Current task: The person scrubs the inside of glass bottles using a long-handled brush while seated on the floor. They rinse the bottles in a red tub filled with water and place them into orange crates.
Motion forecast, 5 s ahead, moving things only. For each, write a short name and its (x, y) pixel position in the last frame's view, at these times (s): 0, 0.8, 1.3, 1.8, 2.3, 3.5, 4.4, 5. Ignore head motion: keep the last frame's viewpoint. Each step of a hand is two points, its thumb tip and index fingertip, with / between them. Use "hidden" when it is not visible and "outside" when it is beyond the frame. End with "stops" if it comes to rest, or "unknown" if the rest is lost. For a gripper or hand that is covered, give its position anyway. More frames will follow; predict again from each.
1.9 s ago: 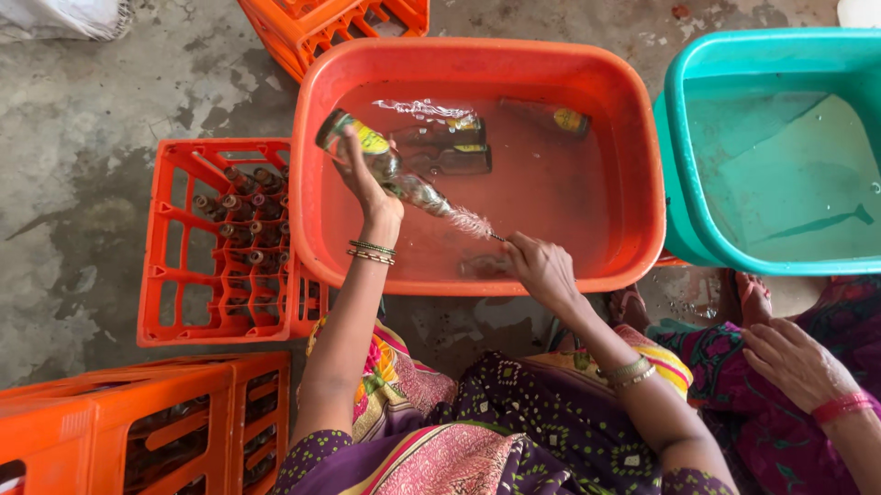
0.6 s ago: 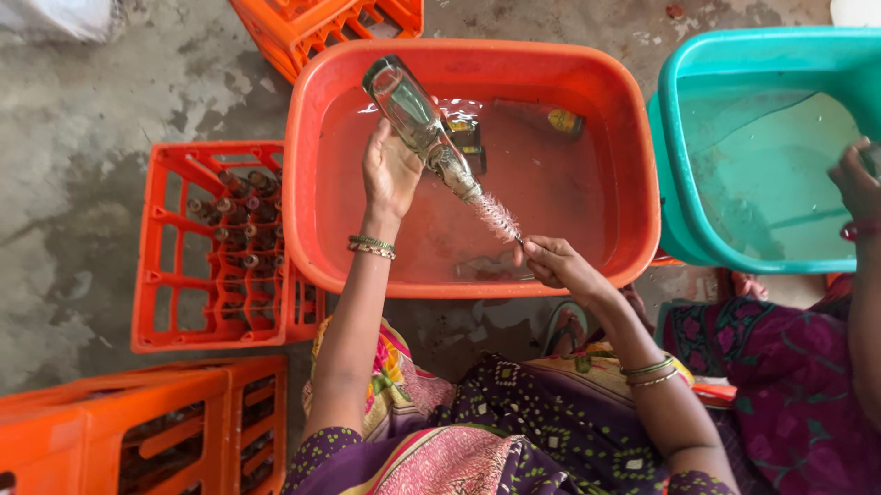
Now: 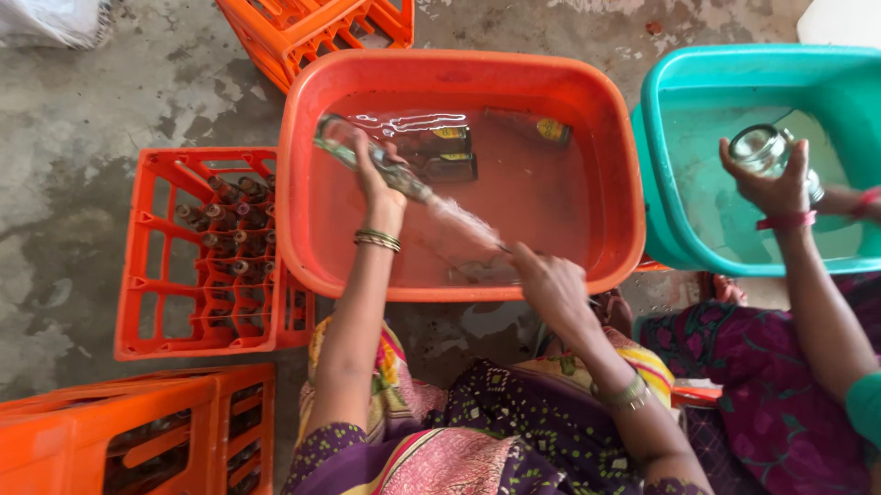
clear glass bottle with yellow label: (372, 158) (375, 145) (374, 176) (383, 172) (389, 161) (431, 186) (439, 192) (430, 189)
long-handled wire bottle brush: (480, 232) (523, 217) (494, 238) (482, 245) (463, 232) (458, 220) (465, 230) (462, 229)
left hand: (352, 133)/(362, 138) (378, 137)/(377, 125) (349, 148)/(372, 157) (368, 147)/(378, 151) (370, 137)/(383, 141) (395, 131)/(418, 137) (413, 136)/(427, 137) (396, 139)/(408, 139)
right hand: (515, 263)/(525, 265) (553, 242)/(553, 234) (528, 259)/(526, 255) (515, 266)/(511, 256) (495, 260)/(494, 258) (491, 261)/(483, 267) (506, 263)/(497, 281) (498, 264)/(491, 283)

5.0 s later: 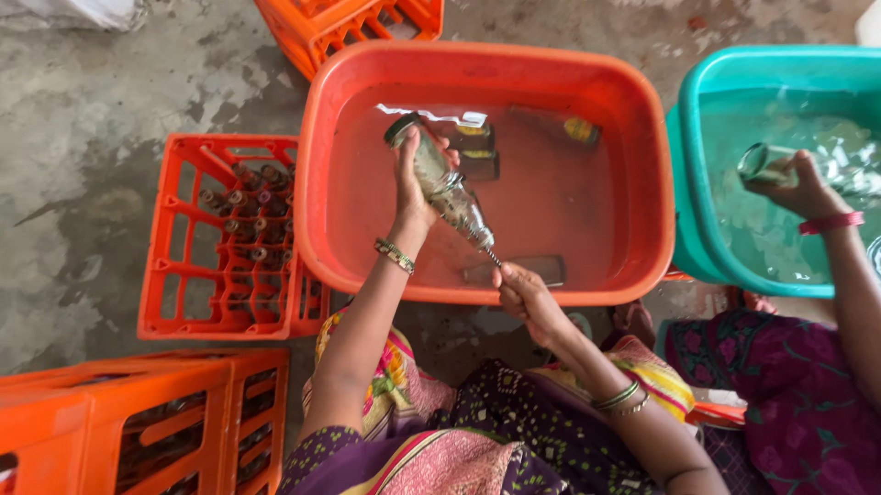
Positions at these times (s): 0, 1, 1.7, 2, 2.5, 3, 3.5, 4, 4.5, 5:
clear glass bottle with yellow label: (440, 182) (457, 180) (464, 188) (447, 184) (458, 196) (458, 185) (468, 178) (468, 182) (467, 187) (438, 185)
long-handled wire bottle brush: (471, 224) (475, 214) (477, 219) (480, 222) (485, 228) (487, 231) (497, 218) (497, 222) (490, 218) (466, 220)
left hand: (407, 130)/(420, 130) (430, 133)/(446, 137) (415, 136)/(463, 139) (379, 135)/(427, 137) (401, 151)/(425, 152) (393, 135)/(455, 141) (400, 134)/(446, 129) (404, 142)/(452, 134) (430, 150)/(458, 144) (417, 143)/(423, 147)
right hand: (506, 261)/(498, 280) (499, 264)/(495, 281) (498, 266)/(487, 277) (518, 261)/(516, 269) (516, 257)/(519, 264) (521, 279)/(511, 298) (534, 267)/(525, 287) (528, 263)/(519, 271) (522, 251)/(506, 265) (497, 252)/(498, 261)

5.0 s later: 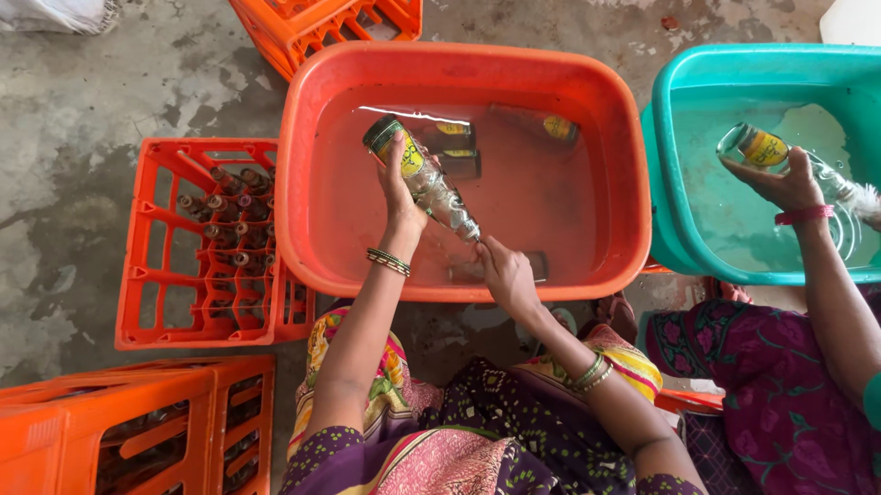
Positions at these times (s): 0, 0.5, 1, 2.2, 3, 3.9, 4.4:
clear glass bottle with yellow label: (421, 179) (411, 164) (405, 159) (414, 166) (413, 177) (423, 163) (419, 170)
long-handled wire bottle brush: (450, 213) (443, 194) (434, 207) (441, 218) (438, 233) (445, 202) (443, 203)
left hand: (399, 136)/(405, 140) (377, 129)/(401, 135) (346, 124)/(406, 109) (372, 121)/(416, 129) (375, 130)/(418, 139) (368, 130)/(428, 125) (390, 129)/(420, 142)
right hand: (481, 245)/(482, 254) (485, 229)/(491, 234) (466, 258)/(463, 261) (477, 263)/(469, 282) (463, 275)/(455, 295) (468, 250)/(463, 250) (471, 243)/(464, 255)

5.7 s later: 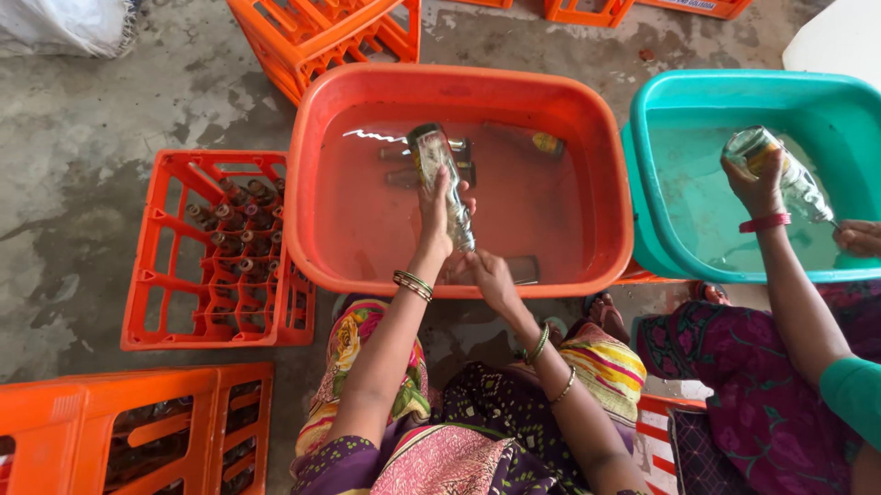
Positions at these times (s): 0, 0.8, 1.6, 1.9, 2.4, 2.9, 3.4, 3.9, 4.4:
clear glass bottle with yellow label: (443, 186) (432, 184) (422, 192) (427, 195) (410, 185) (422, 193) (416, 189) (421, 186) (408, 183)
long-handled wire bottle brush: (456, 220) (452, 222) (449, 227) (455, 227) (432, 224) (432, 234) stops
left hand: (439, 170)/(441, 170) (418, 174)/(444, 159) (414, 163)/(424, 167) (422, 185)/(412, 176) (416, 179)/(416, 161) (417, 172)/(428, 179) (404, 172)/(427, 169) (413, 171)/(436, 174) (400, 164)/(423, 171)
right hand: (467, 252)/(462, 268) (472, 255)/(472, 261) (471, 257)/(480, 267) (477, 249)/(485, 259) (453, 261)/(454, 274) (450, 276)/(451, 292) (454, 265)/(451, 283) (448, 266)/(444, 288) (451, 259)/(445, 281)

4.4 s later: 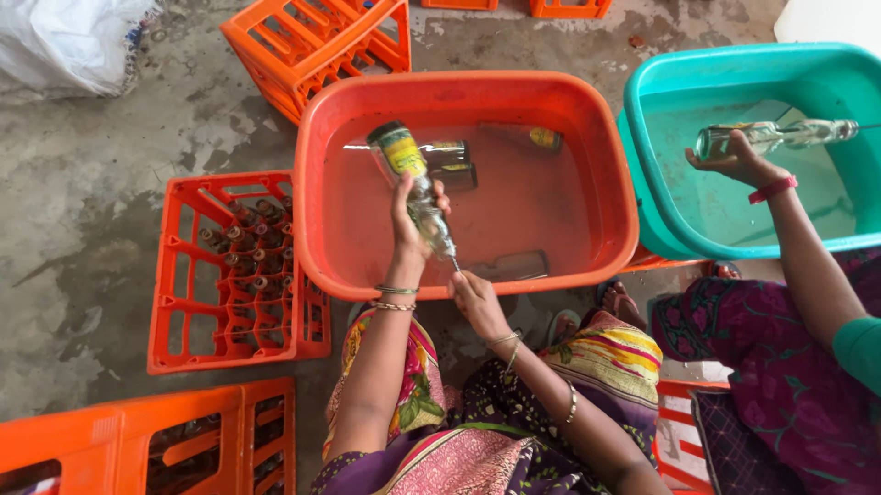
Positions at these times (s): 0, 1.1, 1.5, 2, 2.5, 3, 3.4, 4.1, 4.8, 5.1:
clear glass bottle with yellow label: (413, 188) (405, 189) (391, 190) (390, 187) (391, 188) (406, 193) (399, 188) (401, 190) (382, 186) (387, 179)
long-handled wire bottle brush: (438, 235) (435, 236) (429, 234) (419, 240) (408, 233) (430, 223) (420, 220) (424, 235) (429, 225) (425, 225)
left hand: (405, 170)/(428, 175) (387, 177)/(408, 177) (381, 181)/(401, 175) (384, 185)/(405, 165) (368, 180)/(410, 156) (419, 184)/(414, 184) (396, 180)/(414, 176) (396, 177)/(415, 177) (382, 175)/(391, 183) (392, 175)/(397, 184)
right hand: (458, 260)/(454, 282) (454, 274)/(461, 286) (451, 281)/(456, 289) (446, 295)/(448, 294) (439, 268)/(420, 278) (455, 250)/(453, 260) (445, 262)/(441, 279) (444, 267)/(440, 289) (454, 268)/(470, 268) (454, 274)/(457, 266)

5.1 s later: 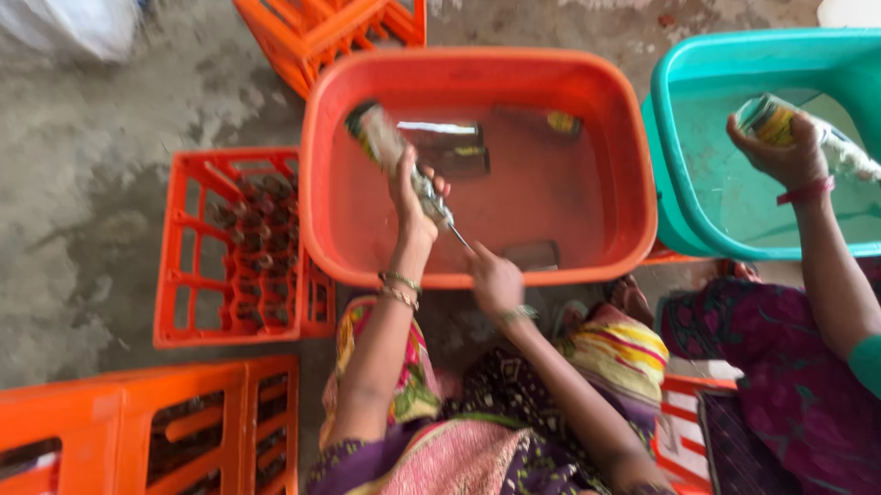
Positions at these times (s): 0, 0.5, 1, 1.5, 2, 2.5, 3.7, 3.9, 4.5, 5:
clear glass bottle with yellow label: (399, 165) (403, 177) (396, 168) (396, 172) (400, 172) (409, 170) (414, 170) (415, 167) (438, 180) (439, 186)
long-handled wire bottle brush: (439, 213) (440, 235) (429, 225) (437, 230) (431, 235) (428, 216) (442, 229) (441, 216) (462, 228) (445, 236)
left hand: (404, 161)/(410, 170) (409, 162)/(416, 176) (405, 160)/(414, 175) (398, 165)/(414, 160) (399, 175)/(426, 163) (408, 168)/(430, 161) (416, 163)/(431, 175) (417, 164)/(433, 182) (455, 177)/(442, 174) (423, 173)/(466, 176)
right hand: (469, 264)/(472, 256) (466, 279)/(465, 293) (460, 280)/(461, 290) (470, 276)/(473, 297) (465, 283)/(464, 307) (456, 261)/(453, 282) (471, 269)/(467, 285) (472, 270)/(467, 283) (476, 267)/(490, 262) (463, 273)/(457, 284)

